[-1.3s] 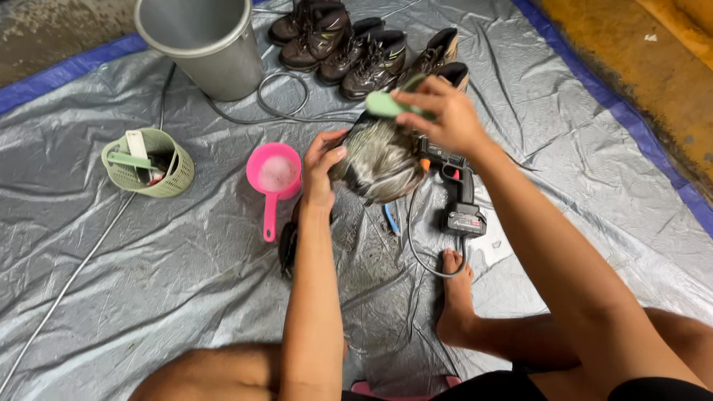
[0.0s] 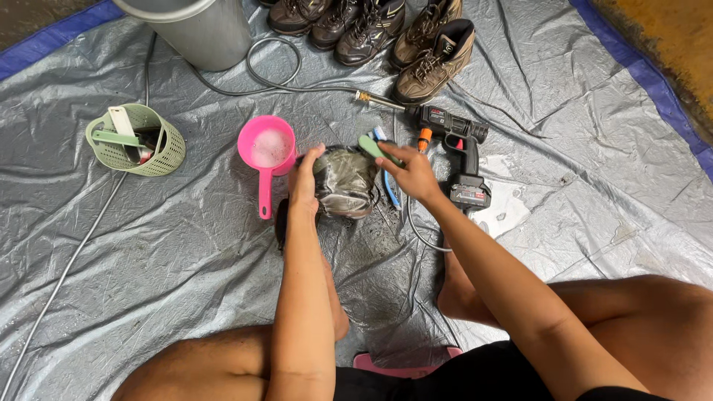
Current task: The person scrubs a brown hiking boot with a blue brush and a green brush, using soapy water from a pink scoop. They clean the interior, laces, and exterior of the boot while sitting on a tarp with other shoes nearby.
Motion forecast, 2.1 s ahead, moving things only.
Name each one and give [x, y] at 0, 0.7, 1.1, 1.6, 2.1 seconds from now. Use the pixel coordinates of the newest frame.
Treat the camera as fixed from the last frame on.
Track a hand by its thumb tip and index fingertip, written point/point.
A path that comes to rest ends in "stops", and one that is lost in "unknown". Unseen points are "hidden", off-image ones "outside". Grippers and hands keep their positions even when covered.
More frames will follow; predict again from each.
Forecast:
soapy brown hiking boot: [345, 182] [352, 191] [345, 206] stops
green scrub brush: [373, 149] [387, 163] [365, 175] [383, 178] [344, 185]
left hand: [326, 143]/[319, 149] [349, 166]/[321, 171] [356, 172]/[324, 169] [332, 169]/[306, 175] [325, 171]/[303, 181]
right hand: [377, 160]/[376, 144] [377, 178]/[382, 164] [367, 185]/[371, 169] [377, 186]/[385, 175] [353, 197]/[355, 182]

